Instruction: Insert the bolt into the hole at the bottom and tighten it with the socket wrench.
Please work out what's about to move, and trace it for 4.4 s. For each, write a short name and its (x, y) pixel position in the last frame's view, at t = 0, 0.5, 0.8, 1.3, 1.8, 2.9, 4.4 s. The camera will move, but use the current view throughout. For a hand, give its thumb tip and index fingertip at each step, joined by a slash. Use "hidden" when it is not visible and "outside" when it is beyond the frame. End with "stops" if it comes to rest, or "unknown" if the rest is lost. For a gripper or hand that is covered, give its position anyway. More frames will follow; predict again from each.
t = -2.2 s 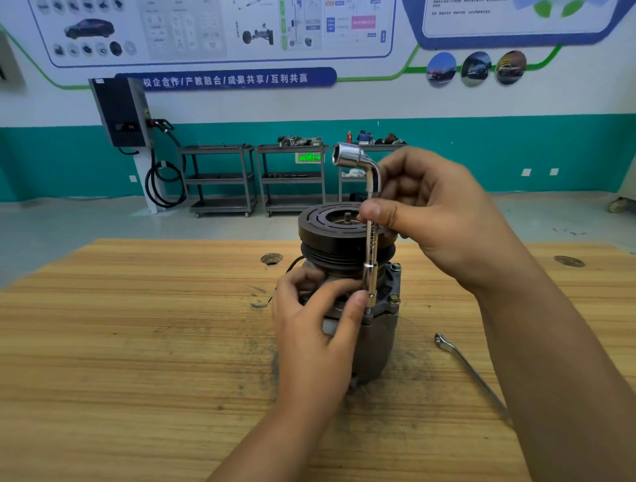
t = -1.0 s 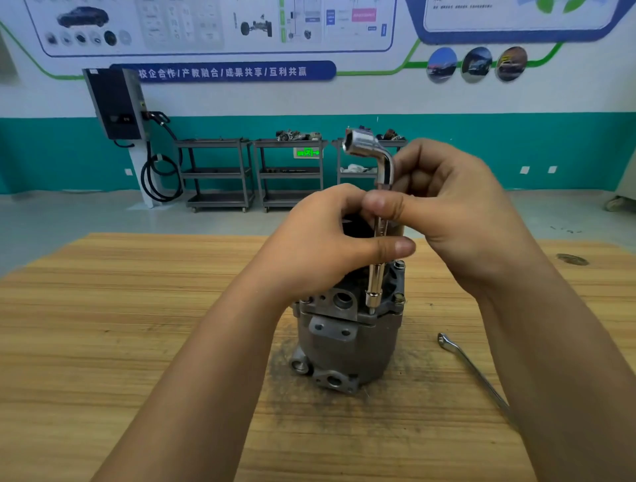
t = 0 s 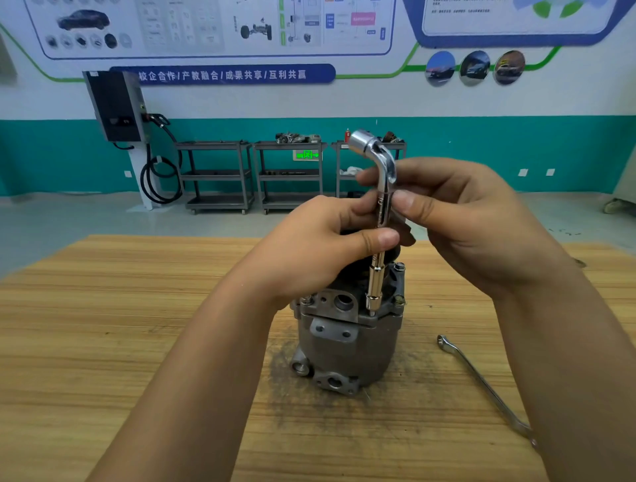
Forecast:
left hand: (393, 235)/(413, 234) (396, 232)/(399, 228) (397, 234)/(404, 224) (389, 237)/(402, 237) (398, 232)/(408, 225) (390, 233)/(406, 232) (390, 235)/(413, 238)
right hand: (384, 198)/(361, 177) (379, 205)/(371, 173) (377, 206)/(375, 181) (383, 205)/(371, 190) (373, 207)/(382, 199) (384, 205)/(364, 197) (387, 207)/(366, 199)

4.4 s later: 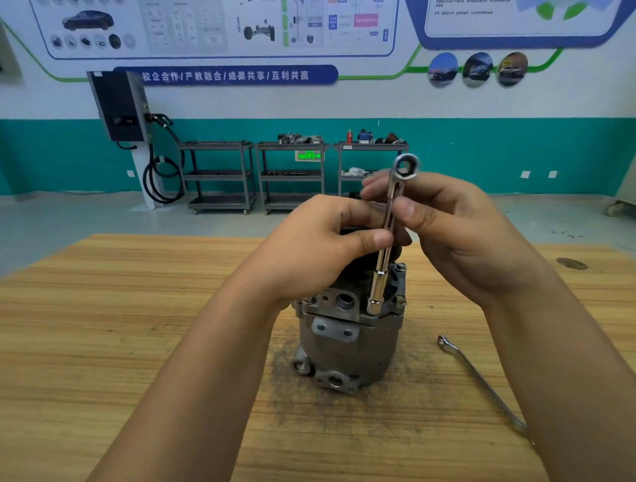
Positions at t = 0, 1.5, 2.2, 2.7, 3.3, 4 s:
chrome L-shaped socket wrench: (388, 225) (388, 228) (383, 226) (388, 223) (383, 223) (377, 232)
gray metal compressor with black pulley: (350, 299) (350, 299) (350, 299) (350, 299) (350, 299) (354, 326)
left hand: (391, 235)/(414, 238) (398, 237)/(408, 234) (397, 235)/(409, 232) (391, 228)/(411, 242) (396, 234)/(404, 227) (406, 275)/(391, 211)
right hand: (388, 207)/(368, 198) (381, 212)/(374, 202) (380, 207)/(369, 194) (449, 151)/(371, 161) (359, 184)/(371, 181) (316, 147)/(346, 165)

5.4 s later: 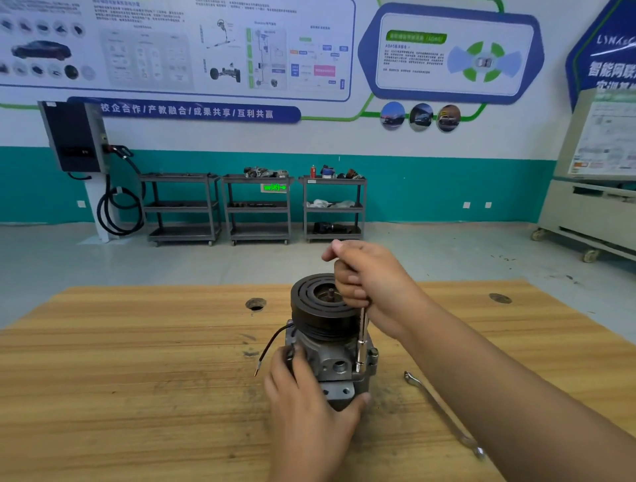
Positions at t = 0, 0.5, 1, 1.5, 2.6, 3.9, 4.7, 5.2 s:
chrome L-shaped socket wrench: (364, 318) (366, 335) (364, 353) (380, 312) (377, 297) (382, 299) (378, 303) (385, 300)
left hand: (372, 389)/(299, 336) (318, 394)/(289, 309) (321, 396)/(295, 314) (323, 404)/(293, 318) stops
right hand: (335, 243)/(324, 258) (350, 249)/(352, 276) (370, 244)/(364, 274) (360, 243)/(369, 267) (377, 245)/(362, 241) (362, 242)/(360, 268) (358, 243)/(349, 239) (380, 236)/(366, 257)

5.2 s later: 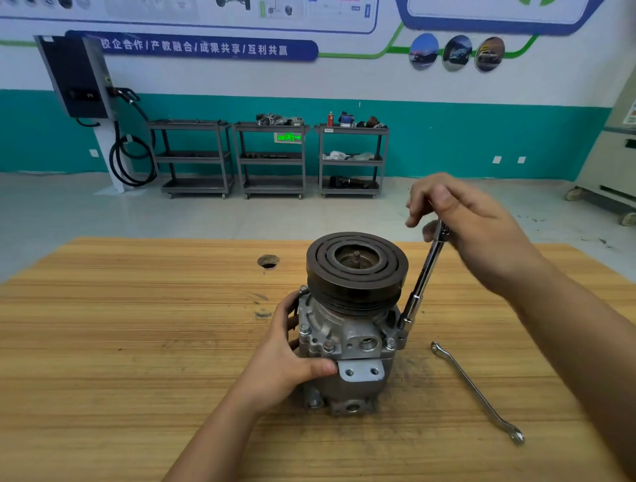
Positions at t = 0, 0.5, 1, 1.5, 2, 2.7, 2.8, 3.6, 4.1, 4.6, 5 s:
chrome L-shaped socket wrench: (427, 268) (423, 274) (425, 278) (422, 281) (451, 241) (407, 261) (405, 258) (395, 267) (397, 273) (406, 273) (394, 271)
gray metal compressor with black pulley: (353, 322) (353, 322) (352, 322) (354, 322) (351, 321) (334, 319) stops
left hand: (344, 384)/(308, 287) (342, 384)/(308, 288) (346, 387)/(311, 287) (396, 373)/(289, 295) (368, 384)/(295, 284) (291, 346)/(284, 302) (301, 348)/(283, 298) (340, 380)/(269, 288) (340, 375)/(276, 296) stops
right hand: (427, 184)/(407, 213) (397, 218)/(421, 224) (398, 198)/(453, 236) (388, 209)/(439, 234) (426, 203)/(447, 207) (396, 237)/(400, 238) (394, 236)/(398, 235) (376, 244)/(370, 243) (426, 208)/(382, 240) (388, 206)/(393, 252) (393, 209)/(373, 227)

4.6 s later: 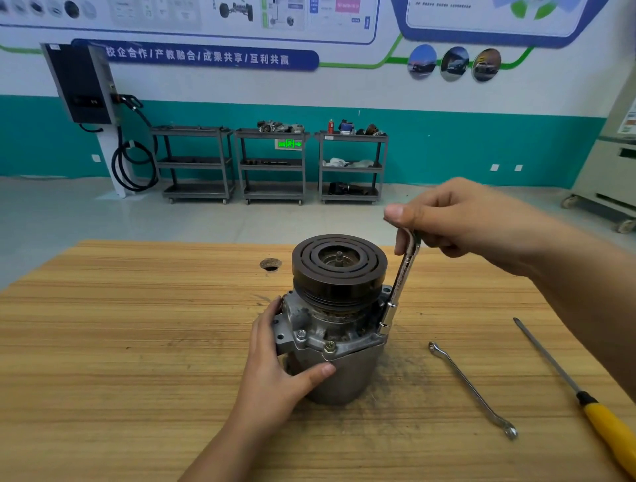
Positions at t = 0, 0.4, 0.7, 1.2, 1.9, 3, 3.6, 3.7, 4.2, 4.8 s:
chrome L-shaped socket wrench: (403, 270) (392, 270) (392, 273) (393, 276) (394, 275) (406, 258) (401, 258) (400, 258) (396, 254) (393, 260)
left hand: (336, 371)/(284, 294) (339, 370)/(284, 294) (339, 369)/(285, 296) (344, 375)/(261, 271) (346, 365)/(285, 288) stops
right hand: (387, 209)/(392, 251) (392, 212)/(373, 229) (420, 217)/(383, 235) (414, 229)/(377, 237) (365, 239)/(384, 243) (393, 182)/(405, 222) (382, 181)/(394, 217) (380, 181)/(388, 219) (421, 178)/(393, 205) (366, 204)/(376, 235)

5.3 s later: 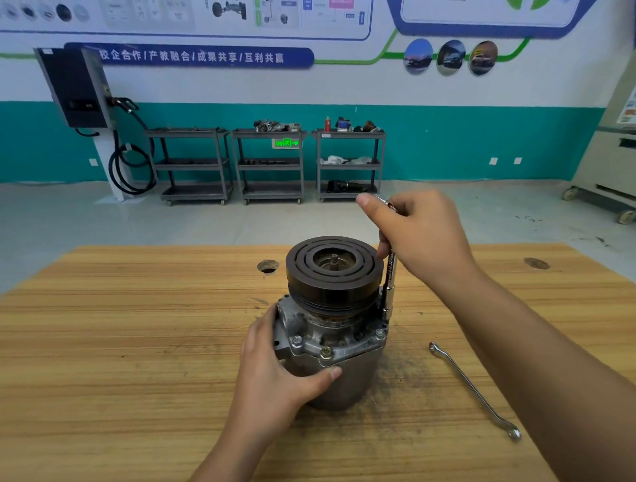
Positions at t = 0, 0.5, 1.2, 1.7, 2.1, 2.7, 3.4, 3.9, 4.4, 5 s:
chrome L-shaped socket wrench: (391, 264) (395, 272) (376, 299) (384, 316) (424, 257) (415, 275) (409, 295) (406, 288) (402, 279) (419, 274)
gray metal compressor with black pulley: (332, 323) (333, 322) (341, 328) (340, 326) (349, 326) stops
left hand: (342, 374)/(283, 295) (340, 375)/(285, 294) (309, 357)/(301, 281) (379, 389)/(274, 288) (385, 386)/(299, 302) (365, 382)/(301, 303) (363, 381)/(299, 305) (359, 380)/(299, 308) stops
right hand: (359, 190)/(382, 235) (370, 190)/(375, 209) (368, 208)/(360, 226) (393, 209)/(406, 253) (445, 149)/(455, 187) (436, 182)/(434, 214) (384, 215)/(369, 235) (385, 214)/(361, 223) (390, 204)/(384, 209) (432, 214)/(441, 212)

